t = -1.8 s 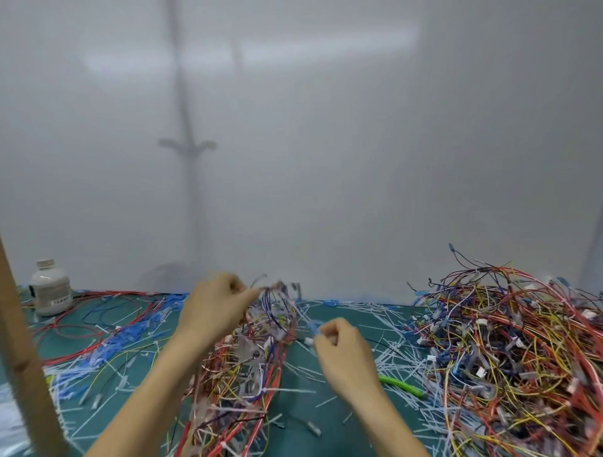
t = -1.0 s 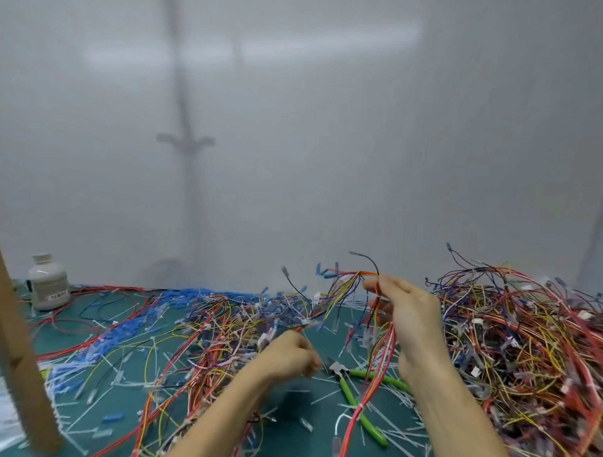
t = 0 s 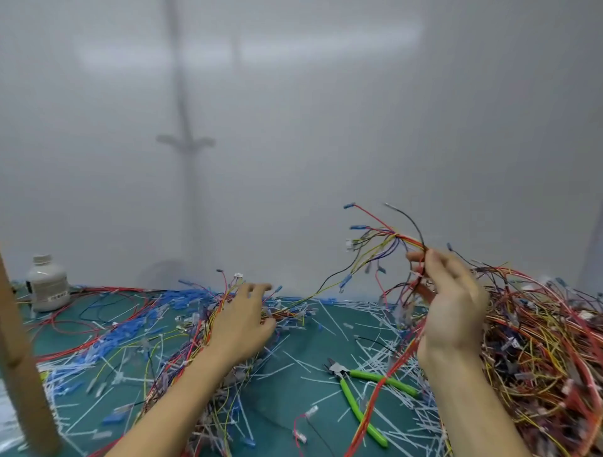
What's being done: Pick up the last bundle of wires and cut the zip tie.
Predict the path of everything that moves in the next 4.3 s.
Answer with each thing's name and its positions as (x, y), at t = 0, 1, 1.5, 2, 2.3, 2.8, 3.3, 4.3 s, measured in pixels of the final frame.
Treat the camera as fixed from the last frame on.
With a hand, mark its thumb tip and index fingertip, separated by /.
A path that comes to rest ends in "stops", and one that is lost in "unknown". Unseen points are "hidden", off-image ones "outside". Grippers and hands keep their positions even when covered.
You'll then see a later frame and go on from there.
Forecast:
red multicolored wire bundle: (422, 287) (416, 277) (408, 275) (382, 282) (383, 282) (382, 285) (383, 284) (451, 271)
smaller heap of multicolored wires: (212, 367) (225, 374) (235, 369) (232, 372) (233, 371) (235, 374) (235, 370) (188, 361)
left hand: (271, 313)/(274, 287) (280, 313)/(290, 294) (278, 266)/(286, 272) (258, 290)/(257, 295) (249, 286)/(251, 285) (260, 292)/(260, 298) (251, 269)/(256, 276) (250, 359)/(264, 346)
right hand: (430, 250)/(410, 252) (427, 252)/(407, 250) (418, 253)/(398, 253) (387, 264)/(372, 263) (390, 263)/(373, 263) (390, 263)/(373, 264) (391, 263)/(374, 262) (461, 242)/(448, 227)

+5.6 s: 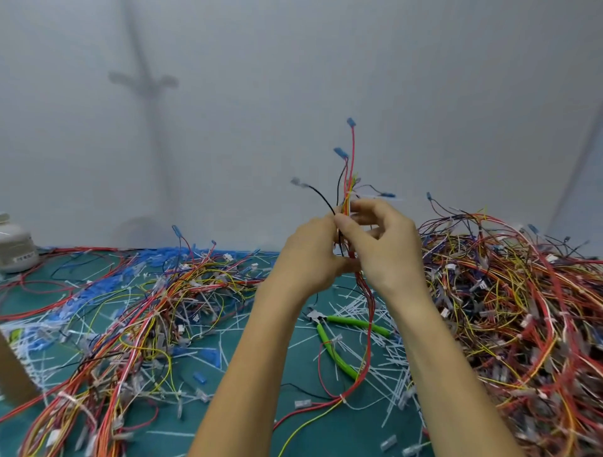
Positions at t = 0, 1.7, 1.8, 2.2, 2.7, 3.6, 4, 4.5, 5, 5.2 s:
red multicolored wire bundle: (352, 254) hidden (384, 250) (358, 243) (296, 239) (335, 231) (306, 206) (296, 181) (295, 188) (275, 215)
left hand: (357, 260)/(358, 216) (304, 249)/(310, 224) (310, 253)/(314, 235) (326, 220)/(317, 210) (284, 201)/(289, 201) (344, 256)/(334, 247) (305, 200)/(299, 195) (269, 178)/(278, 185) (257, 189)/(267, 185) (257, 187)/(265, 186)

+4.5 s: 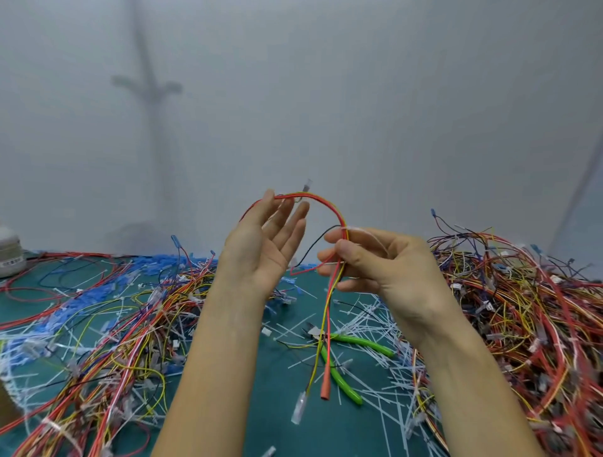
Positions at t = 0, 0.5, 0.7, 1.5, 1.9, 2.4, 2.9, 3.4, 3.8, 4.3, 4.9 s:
red multicolored wire bundle: (306, 197) (304, 204) (282, 230) (361, 233) (330, 261) (332, 264) (353, 271) (345, 269) (342, 255) (299, 256) (292, 258)
green-handled wire cutters: (343, 354) (343, 354) (343, 354) (343, 354) (343, 354) (343, 354) (343, 354) (343, 354) (343, 354) (343, 354) (333, 338)
left hand: (277, 192)/(287, 200) (263, 203)/(275, 199) (264, 200)/(273, 200) (355, 280)/(361, 292) (299, 194)/(312, 222) (332, 238)/(330, 217) (338, 191)/(322, 223) (356, 219)/(349, 224) (340, 201)/(346, 204) (274, 186)/(285, 193) (267, 184)/(281, 187)
right hand: (336, 241)/(328, 238) (338, 261)/(332, 255) (334, 320)/(325, 254) (347, 218)/(351, 256) (305, 251)/(319, 276) (344, 214)/(348, 206) (356, 221)/(356, 224) (349, 220)/(349, 213) (363, 222)/(351, 235) (353, 318)/(345, 309) (353, 324)/(347, 310)

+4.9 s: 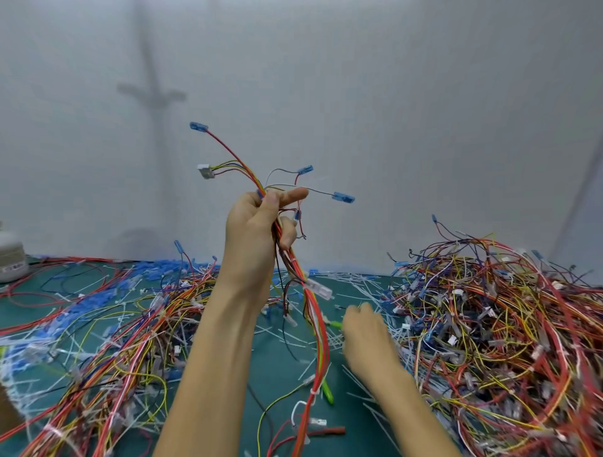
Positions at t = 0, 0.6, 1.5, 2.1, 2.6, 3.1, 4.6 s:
red multicolored wire bundle: (294, 264) (325, 263) (339, 263) (344, 265) (342, 265) (339, 261) (352, 245)
green-handled wire cutters: (334, 344) (422, 238) (365, 264) (371, 266) (375, 267) (387, 256) (408, 235)
left hand: (269, 190)/(283, 194) (312, 214)/(319, 206) (321, 214)/(331, 203) (329, 218)/(341, 208) (325, 215)/(337, 212) (319, 209)/(326, 209) (354, 208)/(359, 215)
right hand: (354, 330)/(348, 316) (432, 228)/(410, 237) (348, 233)/(344, 275) (349, 232)/(362, 282) (349, 231)/(348, 278) (333, 258)/(341, 268) (369, 226)/(362, 238)

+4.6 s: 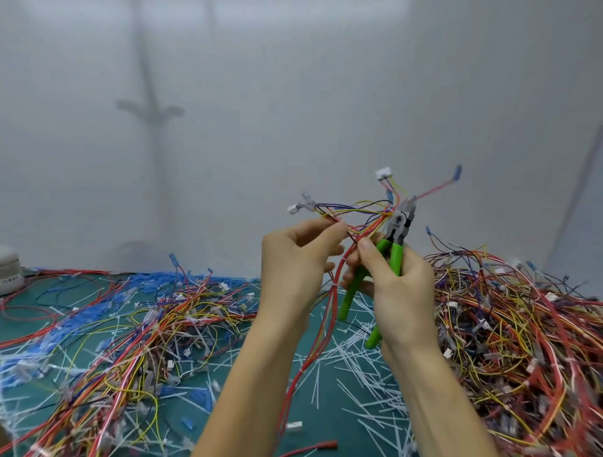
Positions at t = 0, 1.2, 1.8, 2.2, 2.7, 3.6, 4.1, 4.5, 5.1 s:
red multicolored wire bundle: (344, 259) (320, 271) (311, 266) (325, 264) (332, 287) (318, 277) (319, 277) (320, 277) (324, 277)
green-handled wire cutters: (386, 256) (362, 276) (373, 281) (374, 267) (377, 264) (360, 305) stops
left hand: (345, 223)/(350, 229) (335, 235)/(342, 229) (315, 232)/(322, 232) (336, 235)/(333, 227) (348, 266)/(346, 270) (313, 240)/(320, 233) (318, 236)/(324, 231) (319, 238)/(326, 232) (323, 238)/(332, 231)
right hand: (360, 240)/(354, 252) (354, 244)/(347, 290) (360, 231)/(348, 280) (339, 247)/(339, 260) (344, 251)/(343, 250) (339, 258)/(332, 303) (331, 254)/(324, 300) (333, 253)/(328, 300) (332, 252)/(332, 302)

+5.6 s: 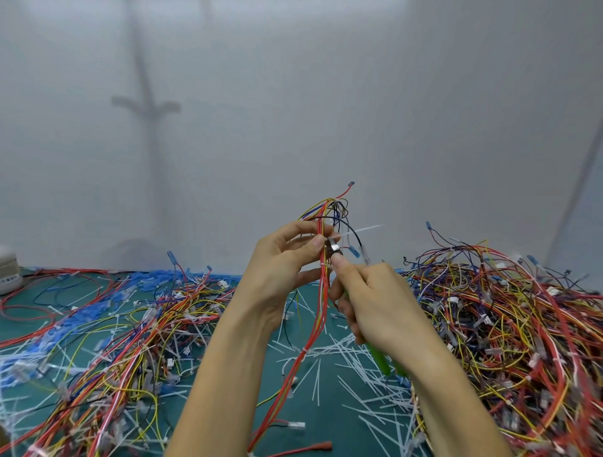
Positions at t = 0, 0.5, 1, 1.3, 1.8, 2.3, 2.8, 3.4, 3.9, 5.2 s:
red multicolored wire bundle: (323, 275) (310, 272) (314, 274) (318, 273) (313, 270) (316, 269) (315, 268) (355, 274) (354, 276) (341, 281)
green-handled wire cutters: (359, 302) (357, 302) (351, 278) (355, 280) (348, 304) (344, 301) (356, 284) (386, 263) (385, 265) (375, 279)
left hand: (324, 237)/(333, 229) (307, 231)/(314, 222) (310, 227)/(317, 219) (322, 241)/(323, 215) (313, 234)/(302, 206) (316, 236)/(308, 208) (308, 245)/(298, 208) (300, 322)/(303, 309) (308, 249)/(315, 249) (321, 245)/(331, 243)
right hand: (331, 252)/(333, 304) (341, 251)/(327, 299) (310, 268)/(315, 270) (322, 262)/(320, 269) (331, 253)/(319, 301) (331, 248)/(320, 297) (320, 244)/(320, 278) (352, 250)/(352, 251) (348, 251)/(354, 251) (348, 248)/(341, 264)

